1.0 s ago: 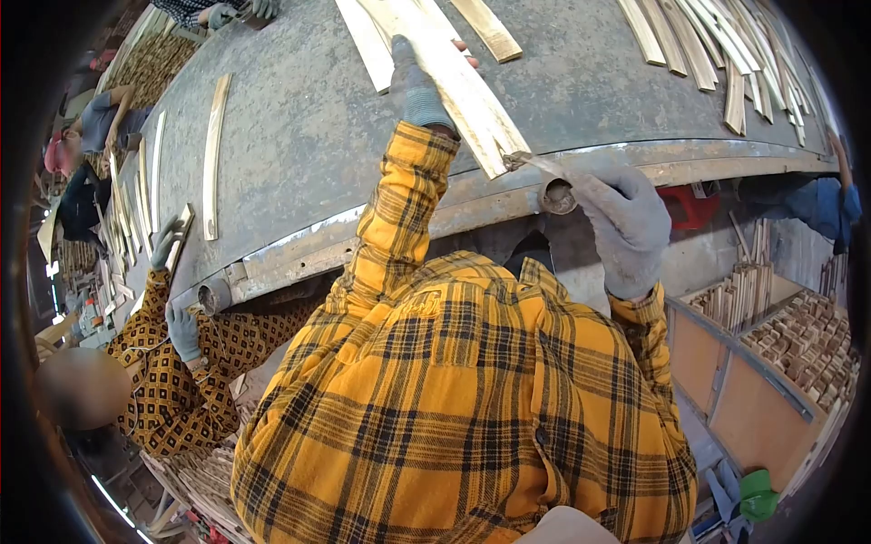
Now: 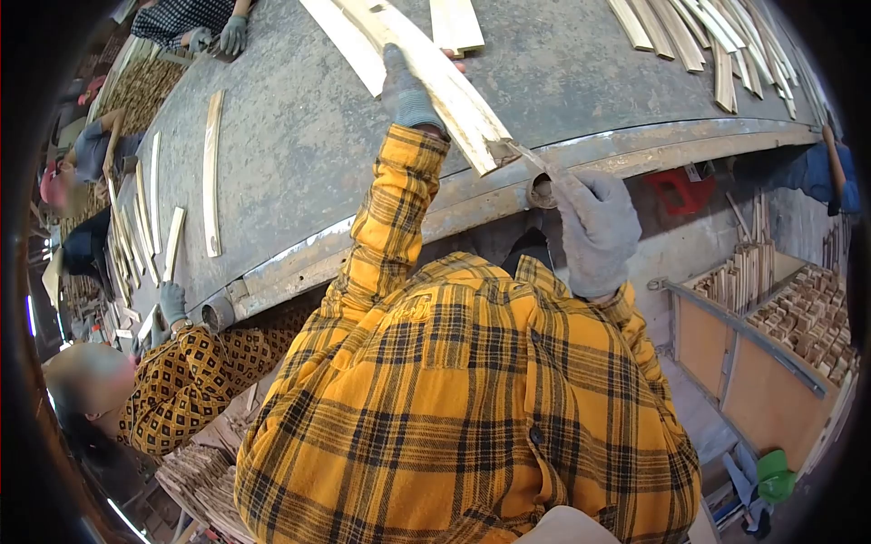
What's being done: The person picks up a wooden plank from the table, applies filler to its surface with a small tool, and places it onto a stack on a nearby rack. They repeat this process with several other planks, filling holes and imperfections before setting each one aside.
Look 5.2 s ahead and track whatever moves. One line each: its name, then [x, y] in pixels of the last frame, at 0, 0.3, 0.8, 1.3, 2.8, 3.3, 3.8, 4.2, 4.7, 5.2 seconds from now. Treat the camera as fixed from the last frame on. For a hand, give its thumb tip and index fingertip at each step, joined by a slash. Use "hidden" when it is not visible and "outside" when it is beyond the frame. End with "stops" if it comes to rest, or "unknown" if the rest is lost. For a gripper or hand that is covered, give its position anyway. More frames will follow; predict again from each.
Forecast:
pale wooden plank with a knot hole: [430, 71] [422, 66] [420, 65] [417, 67] [410, 64] [423, 70] [430, 75] [435, 67] [490, 59] [567, 65]
small metal putty knife: [539, 162] [529, 146] [525, 151] [522, 164] [508, 168] [522, 153] [524, 132] [561, 160] [583, 201] [621, 229]
left hand: [379, 46]/[432, 47] [376, 53]/[421, 50] [374, 50]/[430, 49] [368, 49]/[421, 45] [367, 50]/[420, 45] [376, 54]/[420, 48] [378, 69]/[417, 55] [395, 52]/[434, 43] [437, 44]/[502, 42] [525, 50]/[578, 55]
right hand: [560, 191]/[561, 171] [548, 175]/[546, 153] [547, 174]/[541, 150] [539, 190]/[532, 167] [530, 191]/[515, 166] [535, 184]/[539, 161] [531, 165]/[536, 141] [562, 192]/[574, 173] [581, 239]/[589, 224] [629, 283]/[630, 244]

